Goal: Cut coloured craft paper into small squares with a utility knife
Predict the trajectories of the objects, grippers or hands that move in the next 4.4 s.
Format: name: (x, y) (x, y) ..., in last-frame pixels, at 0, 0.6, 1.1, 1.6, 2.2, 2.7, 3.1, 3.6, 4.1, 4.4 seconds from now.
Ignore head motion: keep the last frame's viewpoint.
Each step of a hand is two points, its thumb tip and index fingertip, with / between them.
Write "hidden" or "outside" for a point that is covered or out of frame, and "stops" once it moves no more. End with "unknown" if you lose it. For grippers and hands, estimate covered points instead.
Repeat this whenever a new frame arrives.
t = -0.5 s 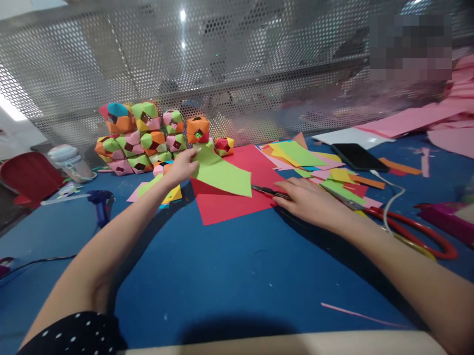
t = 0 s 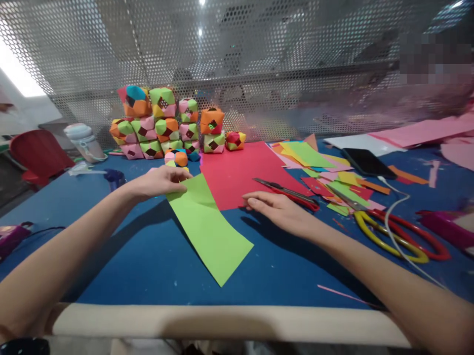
long green paper strip: (209, 227) (249, 238) (225, 235) stops
left hand: (189, 190)/(195, 187) (226, 212)/(222, 172) (209, 219)/(213, 219) (207, 216)/(213, 220) (205, 218)/(210, 222) (205, 217)/(210, 222) (204, 217)/(209, 221) (205, 217)/(210, 221) (205, 217)/(210, 221) (200, 215)/(210, 217)
right hand: (247, 201)/(239, 202) (251, 202)/(251, 204) (250, 226)/(244, 228) (251, 251)/(243, 255) (253, 260)/(246, 264) (254, 262)/(248, 268) (258, 257)/(250, 268) stops

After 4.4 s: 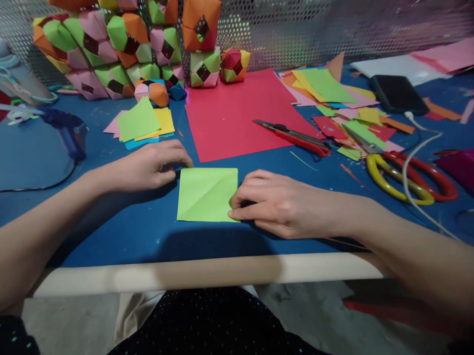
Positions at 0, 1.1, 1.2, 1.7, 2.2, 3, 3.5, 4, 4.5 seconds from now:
long green paper strip: (208, 194) (207, 196) (207, 196) (203, 188) (193, 203) (206, 197) (194, 205) (205, 198) (207, 197)
left hand: (177, 169)/(191, 171) (253, 315)/(233, 242) (251, 306)/(235, 241) (233, 276)/(240, 247) (235, 271)/(234, 236) (239, 277)/(236, 240) (238, 278)/(236, 243) (239, 281)/(236, 241) (243, 292)/(233, 241)
right hand: (248, 212)/(235, 224) (248, 219)/(234, 227) (247, 220)/(233, 227) (210, 256)/(183, 223) (189, 224)/(176, 184) (242, 209)/(220, 169) (194, 226)/(175, 190) (234, 220)/(209, 174) (219, 180)/(213, 169)

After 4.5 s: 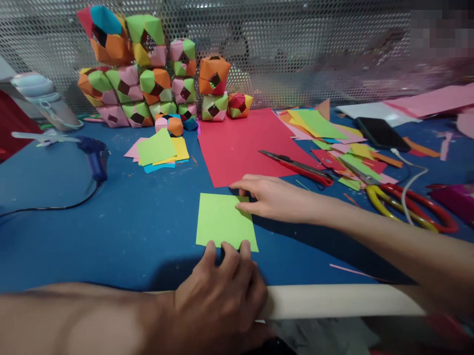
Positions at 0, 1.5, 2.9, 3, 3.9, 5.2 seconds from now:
long green paper strip: (225, 221) (215, 206) (215, 203) (216, 202) (225, 209) (210, 193)
red and black utility knife: (298, 168) (294, 164) (272, 193) (272, 193) (280, 199) (286, 191)
left hand: (272, 328)/(256, 268) (216, 209)/(207, 193) (218, 217)/(214, 182) (218, 217)/(216, 181) (220, 217)/(233, 183) (192, 176)/(190, 167)
right hand: (236, 204)/(228, 193) (305, 168)/(300, 166) (293, 199)/(275, 191) (292, 200)/(274, 191) (302, 204)/(280, 195) (307, 198)/(291, 189)

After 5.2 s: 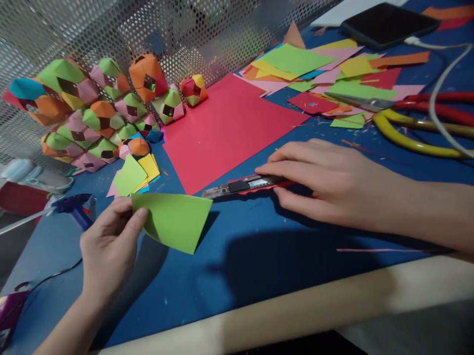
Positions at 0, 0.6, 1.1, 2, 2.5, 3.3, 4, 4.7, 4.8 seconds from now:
long green paper strip: (174, 219) (181, 218) (183, 225) (188, 237) (192, 236) (186, 230) (185, 229) (186, 231) (187, 235)
red and black utility knife: (250, 185) (250, 185) (250, 187) (248, 187) (249, 186) (251, 185) (239, 187) (245, 189) (245, 189)
left hand: (144, 213)/(141, 203) (162, 210)/(156, 189) (161, 214)/(160, 195) (162, 229)/(169, 230) (175, 234)/(190, 233) (166, 213)/(168, 200) (170, 214)/(168, 192) (163, 212)/(168, 196) (170, 219)/(179, 204)
right hand: (276, 186)/(258, 179) (274, 184)/(259, 178) (271, 186)/(255, 178) (268, 186)/(256, 179) (269, 186)/(256, 179) (268, 186)/(256, 179) (255, 187)/(243, 181) (261, 186)/(245, 182) (261, 186)/(245, 181)

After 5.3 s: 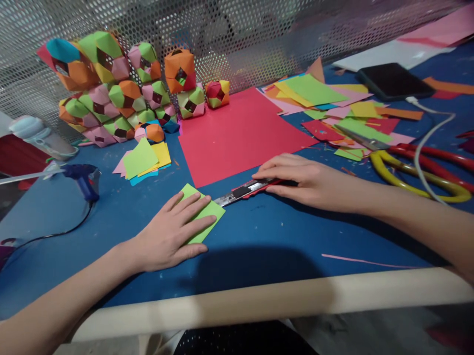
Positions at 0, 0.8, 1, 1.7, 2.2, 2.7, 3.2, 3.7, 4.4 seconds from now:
long green paper strip: (201, 211) (191, 216) (192, 210) (202, 217) stops
red and black utility knife: (250, 189) (256, 196) (258, 194) (259, 196) (260, 197) (261, 200) (261, 204) (268, 208) (273, 218)
left hand: (206, 247)/(216, 220) (208, 293)/(213, 259) (199, 251)/(216, 240) (199, 224)/(214, 209) stops
right hand: (268, 188)/(250, 183) (275, 195)/(256, 190) (275, 194)/(258, 189) (279, 195)/(258, 192) (280, 197)/(260, 193) (279, 202)/(260, 194) (279, 206)/(259, 200) (287, 214)/(264, 208) (296, 227)/(275, 223)

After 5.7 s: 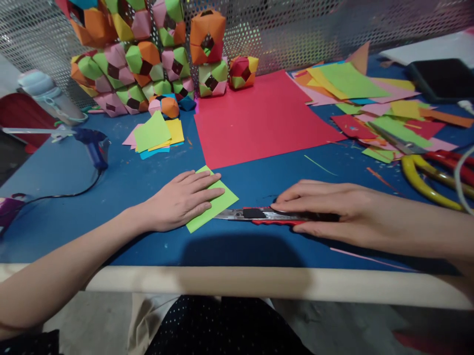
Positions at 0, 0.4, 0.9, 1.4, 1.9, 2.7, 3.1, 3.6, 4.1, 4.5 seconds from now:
red and black utility knife: (270, 216) (260, 216) (260, 219) (255, 221) (252, 226) (247, 228) (246, 235) (252, 230) (253, 226) (259, 218)
left hand: (209, 205)/(223, 193) (209, 206)/(223, 191) (209, 207)/(224, 191) (210, 207)/(224, 191) (210, 207)/(223, 193) (210, 208)/(224, 193) (211, 208)/(225, 193) (210, 208)/(223, 192) (207, 204)/(220, 189) (200, 193)/(215, 179)
right hand: (295, 228)/(267, 217) (286, 230)/(258, 217) (288, 232)/(262, 221) (283, 233)/(258, 221) (278, 237)/(251, 226) (274, 241)/(249, 231) (274, 247)/(246, 236) (277, 242)/(247, 231) (282, 240)/(247, 222) (286, 229)/(255, 214)

